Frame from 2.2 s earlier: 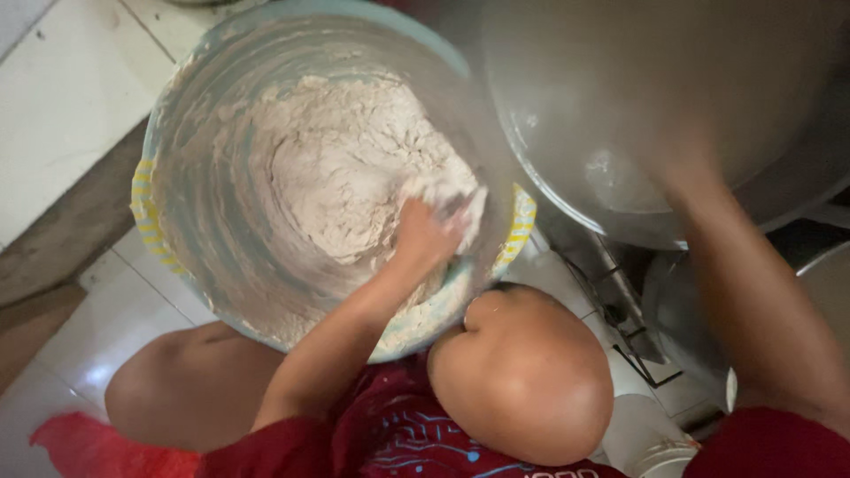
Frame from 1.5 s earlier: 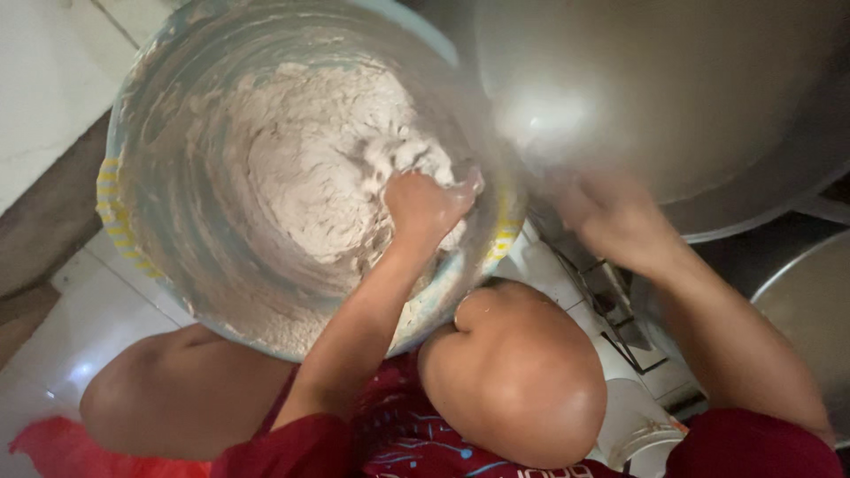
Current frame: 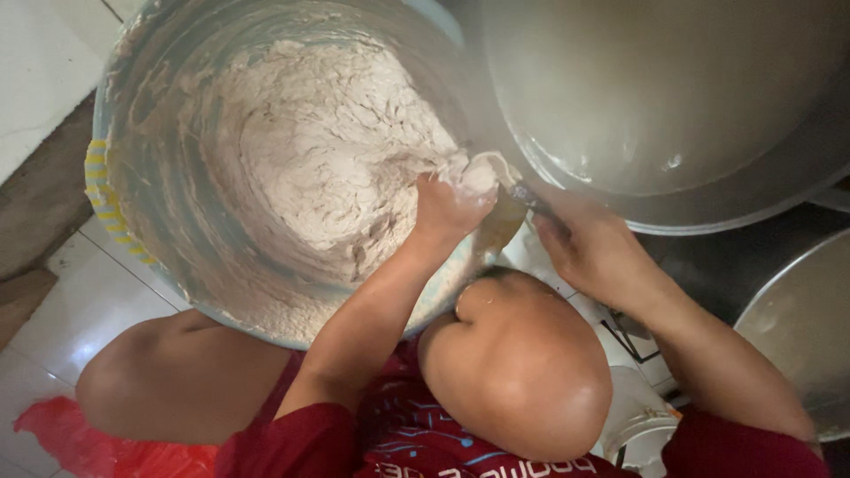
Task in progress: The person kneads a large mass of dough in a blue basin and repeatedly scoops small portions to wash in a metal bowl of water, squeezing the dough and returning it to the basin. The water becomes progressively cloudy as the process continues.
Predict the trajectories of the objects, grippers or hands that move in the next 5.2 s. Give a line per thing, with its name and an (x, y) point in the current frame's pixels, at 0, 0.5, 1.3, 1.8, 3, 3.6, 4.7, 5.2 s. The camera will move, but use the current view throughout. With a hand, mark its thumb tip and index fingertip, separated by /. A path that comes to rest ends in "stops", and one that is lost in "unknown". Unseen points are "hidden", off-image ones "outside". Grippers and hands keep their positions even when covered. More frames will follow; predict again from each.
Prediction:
small metal scoop: (515, 187) (517, 194) (520, 206) hidden hidden (544, 207) (521, 216) (528, 202)
large mass of pale dough: (332, 149) (347, 162) (330, 149) (336, 150) (343, 147) (339, 147) (335, 150) (333, 143)
left hand: (493, 181)/(483, 174) (412, 66)/(388, 106) (494, 197)/(484, 188) (484, 175)/(471, 191) (366, 259)/(362, 269) (499, 201)/(489, 192) (499, 207)/(497, 188) (463, 153)/(425, 159)
right hand: (541, 226)/(529, 181) (639, 188)/(645, 171) (533, 231)/(525, 192) (636, 210)/(648, 189) (662, 177)/(675, 160) (569, 234)/(564, 209) (540, 244)/(529, 205) (619, 144)/(618, 119)

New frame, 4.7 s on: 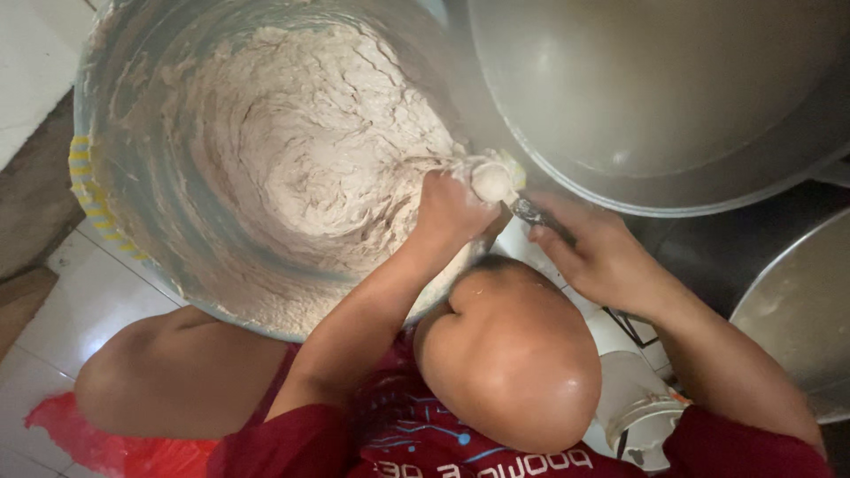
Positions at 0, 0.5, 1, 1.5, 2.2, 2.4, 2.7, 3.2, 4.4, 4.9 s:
small metal scoop: (515, 202) (523, 187) (529, 174) (522, 177) (510, 181) (509, 180) (509, 178) (507, 174) (501, 166) (499, 173)
left hand: (494, 194)/(492, 174) (458, 139)/(420, 146) (489, 162)/(478, 163) (477, 154)/(451, 167) (480, 167)/(477, 148) (480, 159)/(457, 175) (475, 156)/(466, 164) (472, 166)/(464, 162) (478, 150)/(472, 146) (468, 145)/(456, 154)
right hand: (535, 229)/(523, 190) (616, 125)/(616, 99) (570, 203)/(561, 182) (586, 173)/(578, 156) (534, 211)/(521, 174) (580, 164)/(582, 165) (619, 141)/(629, 140) (533, 205)/(513, 171) (532, 194)/(516, 160) (609, 126)/(613, 104)

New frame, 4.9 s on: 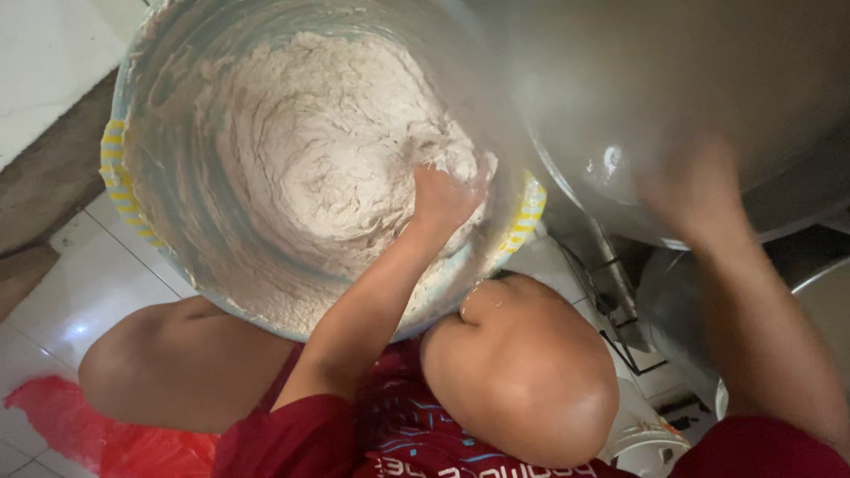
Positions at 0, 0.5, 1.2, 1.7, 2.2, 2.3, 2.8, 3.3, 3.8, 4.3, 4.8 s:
small metal scoop: (520, 193) (518, 199) hidden hidden hidden hidden hidden (521, 217) (521, 217) (521, 217) hidden
large mass of pale dough: (343, 139) (340, 141) (367, 153) (363, 155) (360, 143) (362, 142) (352, 140) (347, 141) (347, 140) (347, 142) (365, 146)
left hand: (487, 163)/(474, 170) (492, 194)/(476, 185) (335, 251)/(324, 253) (360, 160)/(337, 164) (382, 254)/(381, 250) (414, 247)/(416, 233) (497, 186)/(484, 191) (494, 207)/(483, 191) (485, 183)/(477, 181) (500, 209)/(488, 194) (275, 147)/(258, 135)
right hand: (627, 157)/(632, 136) (536, 231)/(523, 189) (682, 184)/(691, 179) (485, 387)/(460, 348) (657, 178)/(659, 160) (659, 159)/(665, 149) (627, 212)/(629, 187) (543, 248)/(528, 208) (630, 199)/(634, 181) (541, 245)/(530, 204) (628, 195)/(634, 179)

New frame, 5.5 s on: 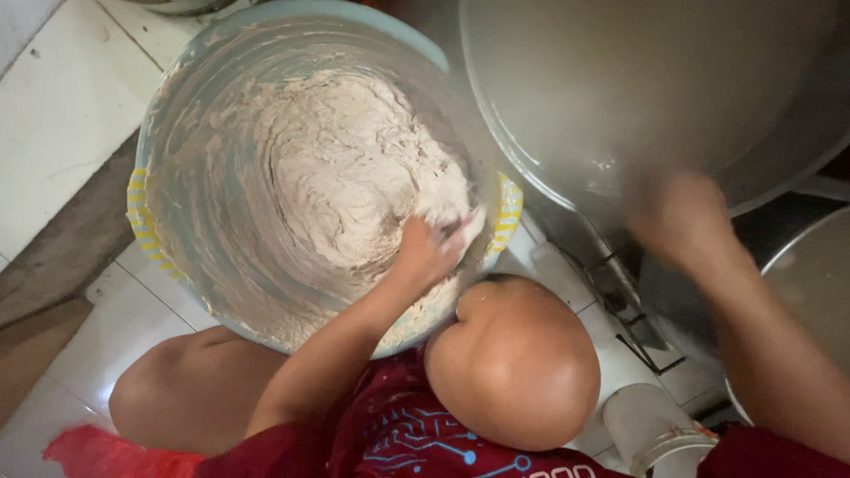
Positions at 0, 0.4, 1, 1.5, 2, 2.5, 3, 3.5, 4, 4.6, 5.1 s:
small metal scoop: hidden (523, 208) (523, 210) (523, 212) (563, 191) (542, 203) (517, 217) (514, 218) (512, 219) hidden hidden
left hand: (475, 230)/(467, 217) (498, 212)/(487, 204) (470, 205)/(444, 206) (495, 212)/(485, 208) (411, 178)/(382, 210) (481, 213)/(474, 207) (497, 217)/(488, 205) (478, 193)/(462, 205) (498, 214)/(491, 205) (279, 208)/(271, 206) (406, 272)/(395, 263)
right hand: (632, 188)/(637, 180) (547, 236)/(538, 201) (603, 208)/(603, 186) (551, 243)/(540, 206) (587, 221)/(575, 201) (675, 179)/(687, 175) (542, 245)/(528, 209) (614, 207)/(613, 191) (536, 245)/(525, 209) (651, 179)/(656, 167) (656, 170)/(668, 164)

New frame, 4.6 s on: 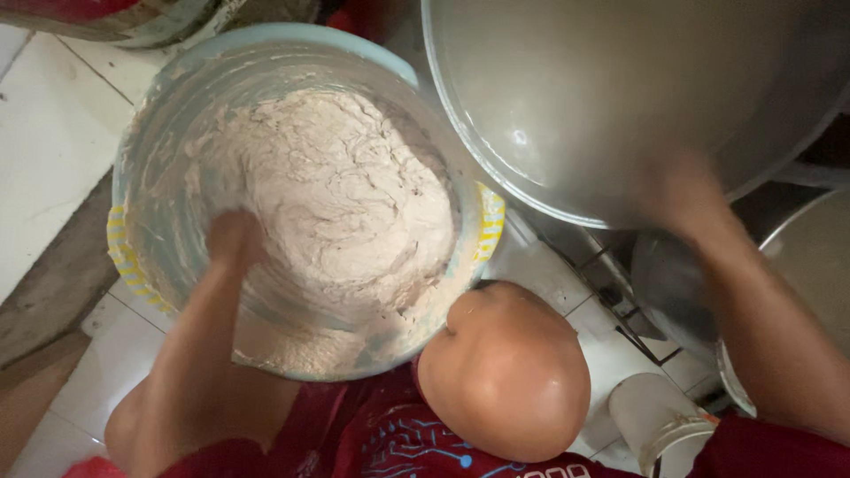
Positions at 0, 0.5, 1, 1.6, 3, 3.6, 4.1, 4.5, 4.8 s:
small metal scoop: hidden hidden (562, 194) (515, 205) hidden hidden hidden hidden (491, 203)
large mass of pale dough: (348, 197) (347, 183) (327, 184) (330, 185) (330, 184) (323, 186) (340, 184) (328, 185) (323, 186)
left hand: (266, 227)/(258, 225) (398, 281)/(387, 272) (466, 208)/(456, 204) (452, 215)/(428, 216) (454, 198)/(440, 187) (474, 205)/(464, 187) (444, 218)/(435, 206) (468, 200)/(469, 183) (478, 201)/(463, 189)
right hand: (633, 170)/(638, 157) (639, 160)/(651, 153) (590, 222)/(581, 199) (552, 236)/(532, 211) (581, 151)/(578, 147) (515, 234)/(498, 206) (563, 114)/(561, 105) (597, 139)/(594, 143) (517, 226)/(506, 198)

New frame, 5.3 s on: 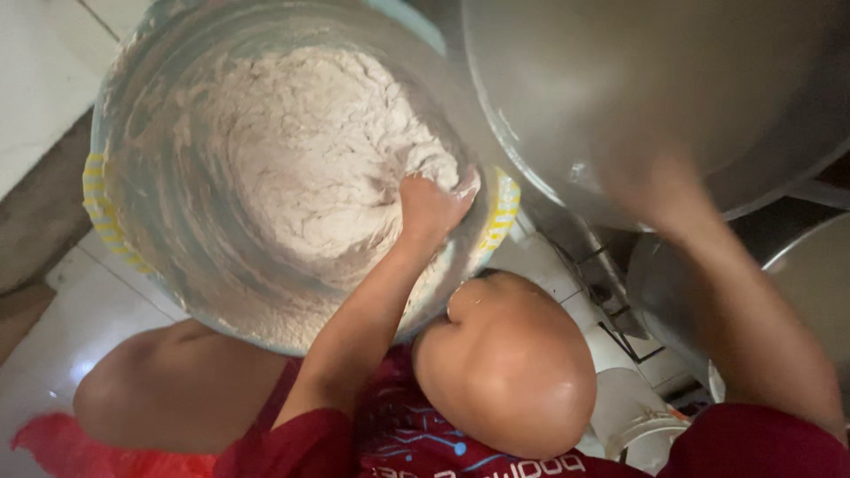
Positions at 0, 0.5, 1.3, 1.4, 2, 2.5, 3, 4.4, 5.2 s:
large mass of pale dough: (325, 153) (324, 153) (326, 154) (325, 153) (325, 152) (318, 153) (342, 161) (324, 153) (352, 169)
left hand: (473, 166)/(456, 170) (483, 185)/(478, 166) (471, 170)/(472, 160) (475, 168)/(469, 164) (468, 165)/(450, 172) (495, 180)/(481, 164) (425, 106)/(388, 117) (473, 175)/(466, 167) (306, 100)/(263, 88)
right hand: (594, 156)/(597, 146) (526, 216)/(514, 184) (597, 104)/(590, 90) (584, 153)/(575, 140) (572, 158)/(564, 136) (543, 210)/(540, 178) (572, 148)/(563, 138) (599, 133)/(592, 113) (631, 174)/(637, 165)

